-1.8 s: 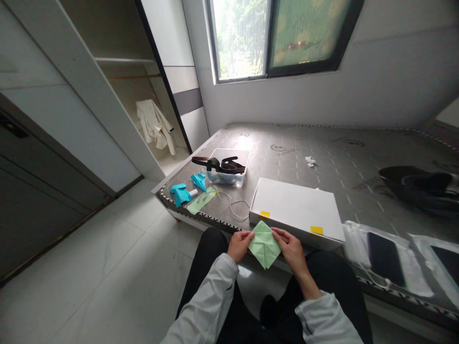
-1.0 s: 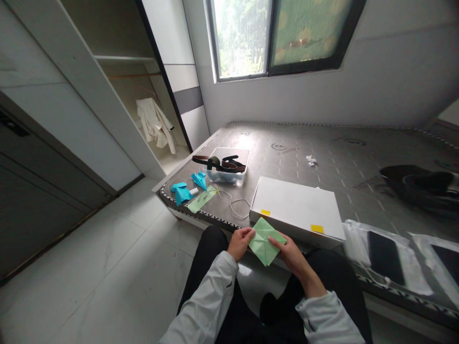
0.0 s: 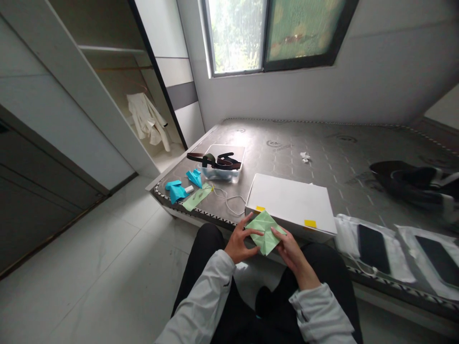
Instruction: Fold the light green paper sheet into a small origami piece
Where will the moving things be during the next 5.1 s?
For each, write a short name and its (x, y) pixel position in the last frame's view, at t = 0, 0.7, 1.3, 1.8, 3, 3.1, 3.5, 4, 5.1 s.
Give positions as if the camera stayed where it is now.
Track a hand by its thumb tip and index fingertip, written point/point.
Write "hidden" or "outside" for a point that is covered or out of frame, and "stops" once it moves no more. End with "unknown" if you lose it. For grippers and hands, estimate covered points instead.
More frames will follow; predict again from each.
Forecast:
light green origami paper: (265, 233) (265, 234) (260, 241) (261, 240) (264, 228) (265, 229) (263, 229) (264, 231) (268, 232)
left hand: (259, 248)/(263, 235) (263, 254)/(264, 237) (249, 224)/(251, 227) (256, 230)/(257, 231) (260, 241)/(261, 235) (263, 245)/(263, 234) (263, 241)/(262, 240) (259, 238)/(257, 235) (258, 239)/(257, 230)
right hand: (270, 228)/(268, 224) (269, 229)/(266, 225) (264, 235)/(260, 232) (263, 233)/(261, 230) (269, 227)/(264, 225) (269, 228)/(264, 225) (266, 229)/(262, 225) (267, 228)/(261, 225) (264, 232)/(267, 228)

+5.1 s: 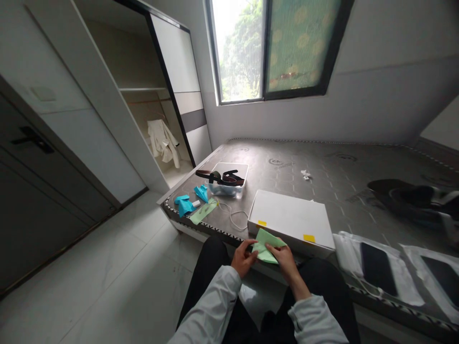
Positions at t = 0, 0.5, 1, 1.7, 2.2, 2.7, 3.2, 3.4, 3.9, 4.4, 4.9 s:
light green origami paper: (268, 246) (263, 244) (255, 249) (264, 239) (260, 234) (256, 230) (257, 229) (255, 229) (256, 231) (256, 230) (255, 235)
left hand: (258, 252)/(258, 243) (253, 246)/(251, 252) (255, 247)/(250, 245) (261, 234)/(250, 225) (254, 236)/(255, 234) (252, 236)/(252, 233) (254, 239)/(255, 237) (255, 238)/(257, 235) (255, 237)/(254, 232) stops
right hand: (264, 244)/(268, 242) (263, 246)/(264, 241) (256, 265)/(256, 237) (273, 241)/(269, 231) (258, 241)/(257, 235) (254, 240)/(250, 236) (259, 236)/(259, 228) (258, 235)/(255, 229) (258, 237)/(251, 233) (258, 241)/(253, 233) (257, 244)/(252, 235)

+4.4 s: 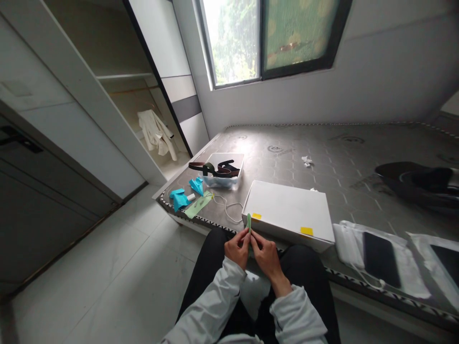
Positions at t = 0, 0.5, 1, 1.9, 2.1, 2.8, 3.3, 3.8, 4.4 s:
light green origami paper: (249, 225) (247, 230) (244, 229) (250, 239) (248, 240) (247, 239) (250, 238) (254, 239) (252, 242)
left hand: (248, 234)/(250, 228) (247, 232)/(248, 227) (247, 234)/(247, 230) (246, 240)/(248, 227) (241, 239)/(246, 228) (240, 238)/(242, 235) (248, 239)/(249, 232) (250, 241)/(250, 234) (248, 235)/(247, 232)
right hand: (250, 237)/(246, 228) (249, 239)/(245, 230) (248, 243)/(243, 229) (253, 238)/(248, 231) (256, 241)/(248, 231) (253, 246)/(250, 235) (255, 241)/(252, 235) (258, 236)/(254, 237) (259, 234)/(261, 228)

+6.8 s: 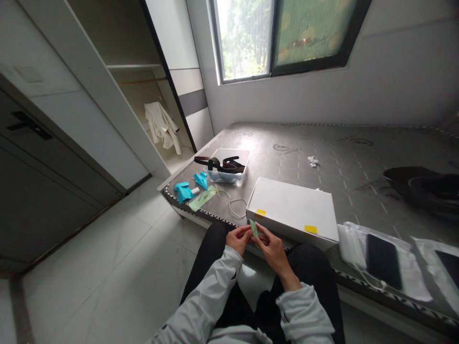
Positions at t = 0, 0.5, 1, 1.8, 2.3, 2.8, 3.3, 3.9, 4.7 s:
left hand: (253, 230)/(253, 226) (254, 230)/(253, 227) (255, 234)/(253, 225) (252, 231)/(252, 231) (240, 221)/(237, 225) (245, 225)/(242, 227) (247, 228)/(246, 230) (241, 225)/(239, 227) (244, 226)/(242, 229)
right hand: (253, 237)/(253, 222) (255, 234)/(254, 222) (256, 237)/(252, 222) (257, 232)/(255, 230) (270, 225)/(270, 225) (265, 228)/(262, 226) (266, 228)/(263, 228) (255, 236)/(250, 236) (259, 232)/(260, 230)

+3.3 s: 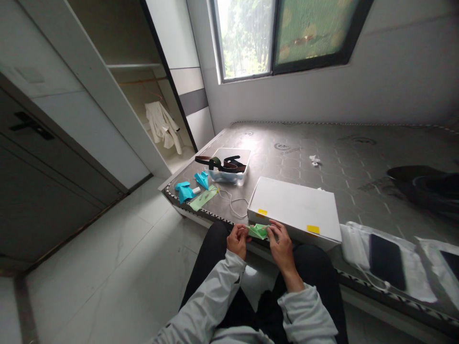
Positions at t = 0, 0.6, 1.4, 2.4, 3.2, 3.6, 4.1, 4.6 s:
light green origami paper: (257, 231) (250, 232) (258, 233) (259, 233) (256, 230) (261, 235) (257, 237) (283, 219)
right hand: (268, 228)/(265, 228) (256, 236)/(252, 236) (261, 232)/(261, 230) (272, 224)/(266, 224) (267, 230)/(266, 226) (264, 238)/(262, 229) (263, 236)/(262, 232) (291, 220)/(291, 221)

